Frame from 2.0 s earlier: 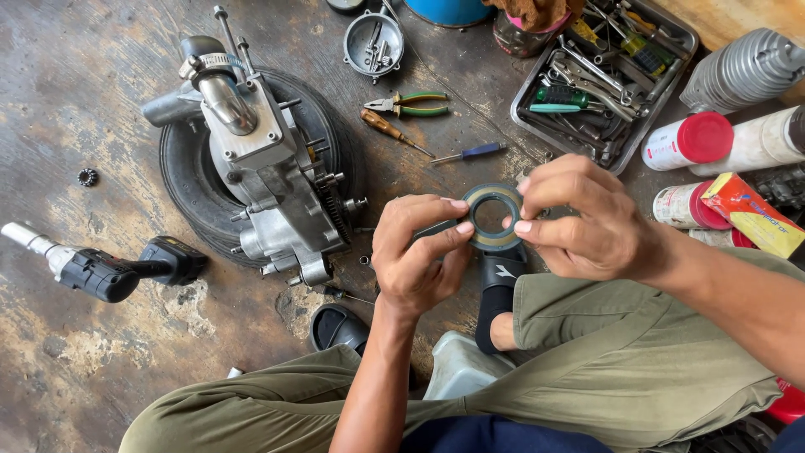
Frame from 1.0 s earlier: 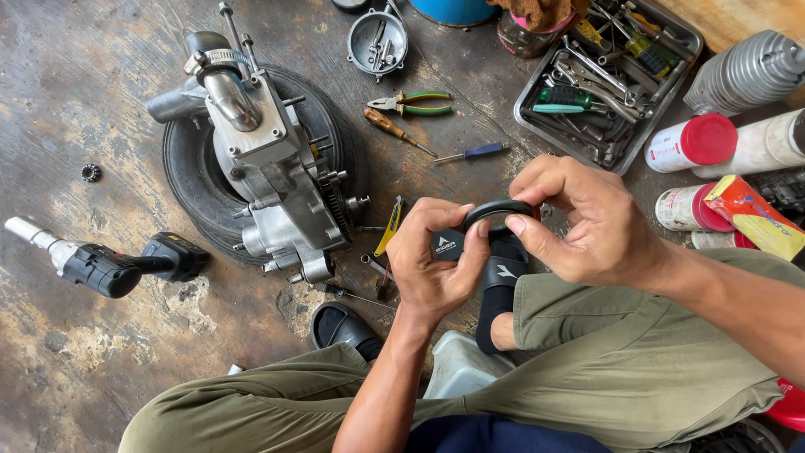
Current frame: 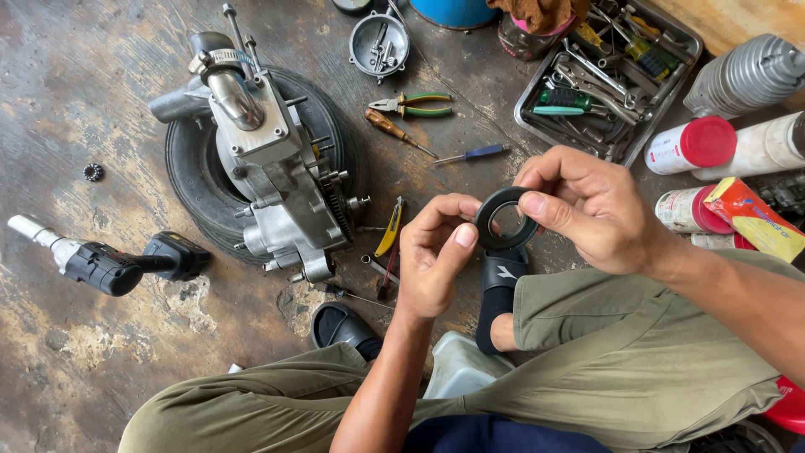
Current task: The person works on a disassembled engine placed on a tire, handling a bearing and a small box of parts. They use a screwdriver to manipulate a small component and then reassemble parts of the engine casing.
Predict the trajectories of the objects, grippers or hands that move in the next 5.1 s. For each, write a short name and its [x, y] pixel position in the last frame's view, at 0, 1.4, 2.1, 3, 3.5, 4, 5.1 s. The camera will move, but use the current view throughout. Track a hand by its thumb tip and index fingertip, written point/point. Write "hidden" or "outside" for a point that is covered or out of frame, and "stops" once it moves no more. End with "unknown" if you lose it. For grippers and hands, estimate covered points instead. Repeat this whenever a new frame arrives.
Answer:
round black oil seal: [507, 219] [501, 217] [500, 217] [487, 214] [496, 208] [507, 187] hidden
left hand: [470, 233]/[479, 211] [520, 256]/[446, 216] [519, 256]/[447, 214] [472, 215]/[470, 191] [443, 195]/[442, 178] [459, 194]/[467, 177] [454, 269]/[434, 215]
right hand: [535, 209]/[527, 199] [547, 231]/[505, 170] [544, 232]/[503, 173] [507, 241]/[479, 190] [498, 232]/[485, 184] [514, 213]/[492, 163] [486, 267]/[475, 221]

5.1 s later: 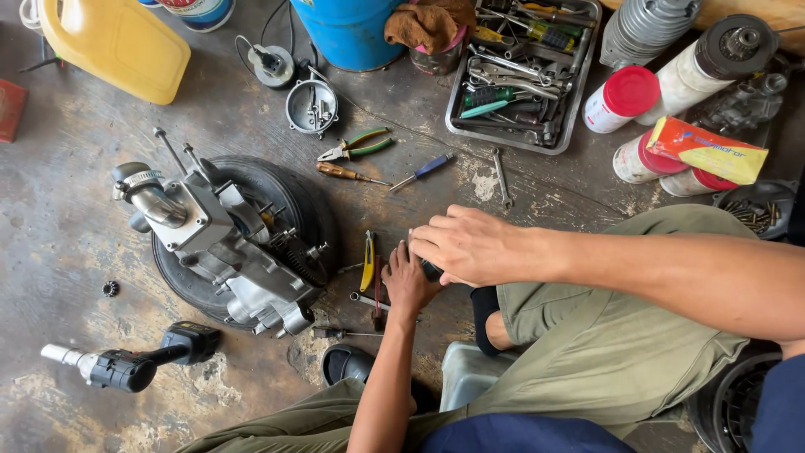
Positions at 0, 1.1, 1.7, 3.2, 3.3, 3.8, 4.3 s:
round black oil seal: hidden [714, 92] [697, 149] [717, 149] stops
dark green parts tin: [430, 269] [550, 167] [542, 202] [562, 206] [542, 193] [469, 188] [426, 233]
dark green tin lid: [430, 268] [549, 163] [542, 198] [558, 203] [539, 190] [454, 186] [415, 232]
left hand: [446, 282]/[413, 237] [550, 196]/[546, 114] [537, 222]/[546, 156] [557, 233]/[558, 163] [532, 219]/[536, 141] [478, 232]/[432, 139] [426, 275]/[389, 209]
right hand: [447, 284]/[420, 245] [708, 128]/[737, 66] [684, 163]/[706, 128] [561, 235]/[578, 164] [551, 223]/[545, 158] [487, 226]/[466, 161] [438, 274]/[402, 209]

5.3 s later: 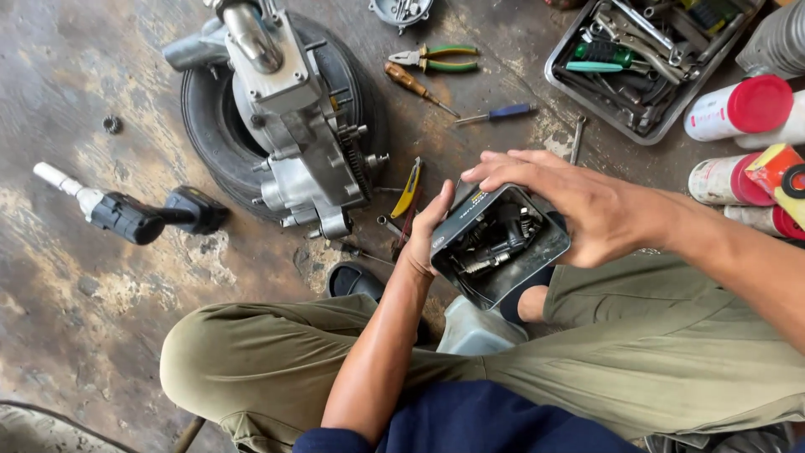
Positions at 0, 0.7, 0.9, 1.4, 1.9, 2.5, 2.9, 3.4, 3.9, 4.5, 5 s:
dark green parts tin: [499, 247] [491, 235] [491, 236] [505, 227] [497, 215] [489, 220] [400, 251] [162, 274] [154, 273] [188, 271] [225, 287]
dark green tin lid: [450, 214] [450, 183] [450, 185] hidden hidden [433, 184] [335, 224] hidden hidden [158, 303] [168, 294]
steel hex nut: hidden hidden hidden hidden hidden [505, 188] [463, 153] [216, 219] [253, 207] [246, 205] [235, 202]
left hand: [444, 187]/[476, 196] [437, 181]/[507, 164] [445, 181]/[508, 167] [465, 186]/[510, 161] [445, 179]/[488, 156] [417, 182]/[486, 157] [314, 234]/[386, 180] [129, 325]/[133, 279] [137, 317]/[136, 282] [146, 316]/[145, 258] [158, 317]/[183, 230]
right hand: [547, 300]/[484, 191] [563, 195]/[532, 169] [542, 224]/[519, 207] [508, 208]/[511, 194] [486, 198]/[498, 182] [528, 191]/[496, 196] [486, 173]/[471, 144] [230, 229]/[207, 215] [260, 215]/[249, 201] [232, 217]/[226, 208] [253, 220]/[224, 194]

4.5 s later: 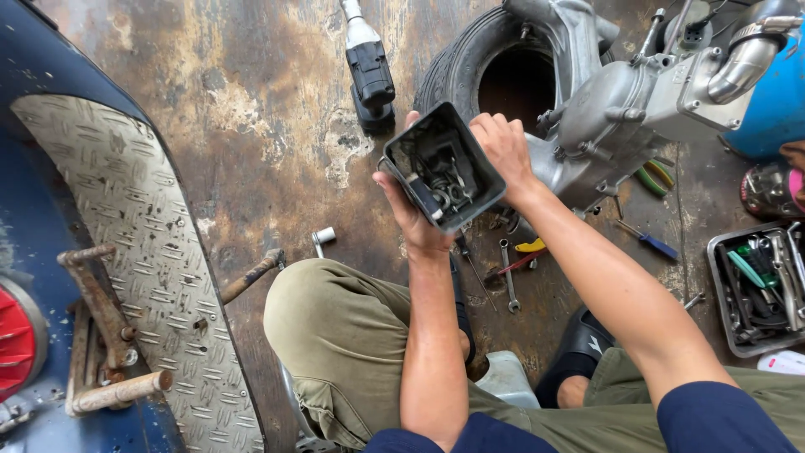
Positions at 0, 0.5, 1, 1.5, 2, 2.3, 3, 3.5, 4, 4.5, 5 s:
dark green parts tin: [443, 167] [540, 230] [646, 277] [684, 286] [682, 283] [683, 288] [677, 291] [676, 293] [673, 293] [679, 300] [676, 299]
dark green tin lid: [387, 169] [483, 191] [600, 228] [644, 243] [635, 232] [637, 238] [634, 239] [638, 242] [650, 247] [644, 246] [642, 246]
steel hex nut: [533, 159] [636, 177] [745, 300] hidden hidden hidden hidden hidden hidden hidden hidden
black spark plug cap: [450, 164] [450, 164] [523, 197] [605, 235] [698, 278] [687, 286] [641, 283] [621, 287] hidden hidden hidden
blue-sleeved metal cylinder: [424, 198] [424, 198] [424, 198] [424, 198] [424, 198] [424, 198] [424, 198] [424, 198] [545, 246] [696, 307] [722, 312]
left hand: [376, 172]/[409, 121] [484, 209]/[529, 147] [621, 248]/[640, 195] [669, 270]/[671, 206] [637, 252]/[670, 199] [637, 257]/[674, 204] [633, 254]/[671, 210] [633, 256]/[674, 216] [642, 266]/[691, 225] [630, 263]/[691, 227] [625, 260]/[691, 225]
right hand: [466, 145]/[470, 134] [626, 202]/[638, 164] [736, 317]/[764, 285] [715, 310]/[752, 291] outside outside [786, 329]/outside [762, 322]/[798, 316] [714, 338]/[736, 322] [785, 334]/outside [764, 329]/[801, 323]

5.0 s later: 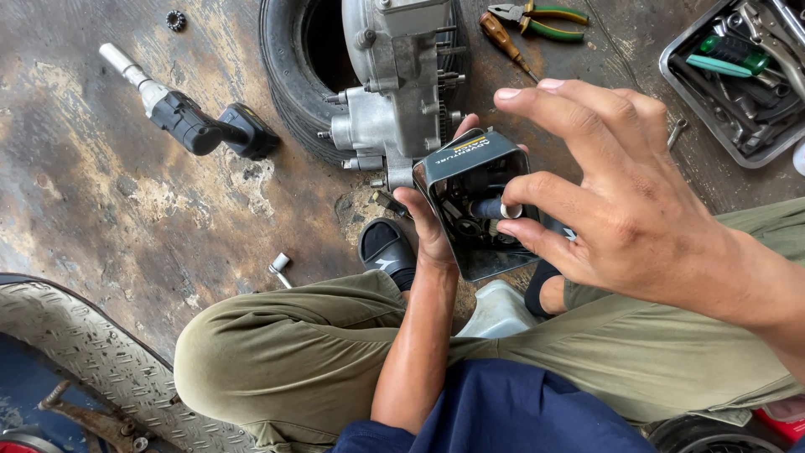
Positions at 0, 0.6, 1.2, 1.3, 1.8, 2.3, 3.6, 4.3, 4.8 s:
dark green parts tin: [482, 206] [478, 210] [480, 209] [480, 208] [486, 210] [480, 207] [456, 196] [475, 192] [482, 194]
dark green tin lid: [420, 174] [420, 176] [419, 176] [421, 175] [419, 180] [416, 177] [417, 147] [417, 159] [424, 158]
black spark plug cap: hidden hidden hidden hidden [645, 82] [599, 112] [558, 183] [557, 182] hidden
blue-sleeved metal cylinder: [497, 209] [490, 221] [458, 230] stops
left hand: [393, 203]/[476, 119] [394, 208]/[479, 119] [393, 209]/[471, 120] [396, 207]/[468, 124] [396, 210]/[467, 122] [394, 204]/[462, 123] [391, 187]/[440, 116] [381, 195]/[446, 116] [387, 179]/[462, 118]
right hand: [508, 218]/[528, 198] [496, 237]/[506, 213] [511, 193]/[505, 154] [499, 195]/[529, 164] [622, 120]/[699, 55] [588, 132]/[586, 70] [526, 213]/[536, 192] [535, 171]/[541, 173] [536, 170]/[531, 162]

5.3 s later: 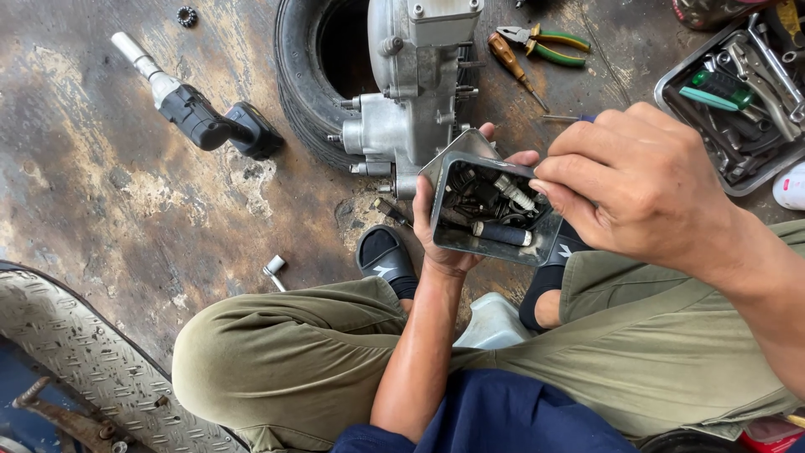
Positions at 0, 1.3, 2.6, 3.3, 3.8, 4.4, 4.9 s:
black spark plug cap: hidden hidden hidden hidden hidden [549, 233] [642, 163]
left hand: [420, 175]/[490, 126] [429, 193]/[488, 134] [431, 204]/[484, 134] [425, 201]/[477, 135] [423, 202]/[478, 135] [431, 184]/[486, 133] [427, 185]/[484, 131]
right hand: [544, 171]/[545, 173] [561, 286]/[533, 242] [546, 282]/[543, 256] [538, 303]/[512, 253] [541, 301]/[516, 244] [531, 239]/[528, 203] [590, 172]/[637, 135]

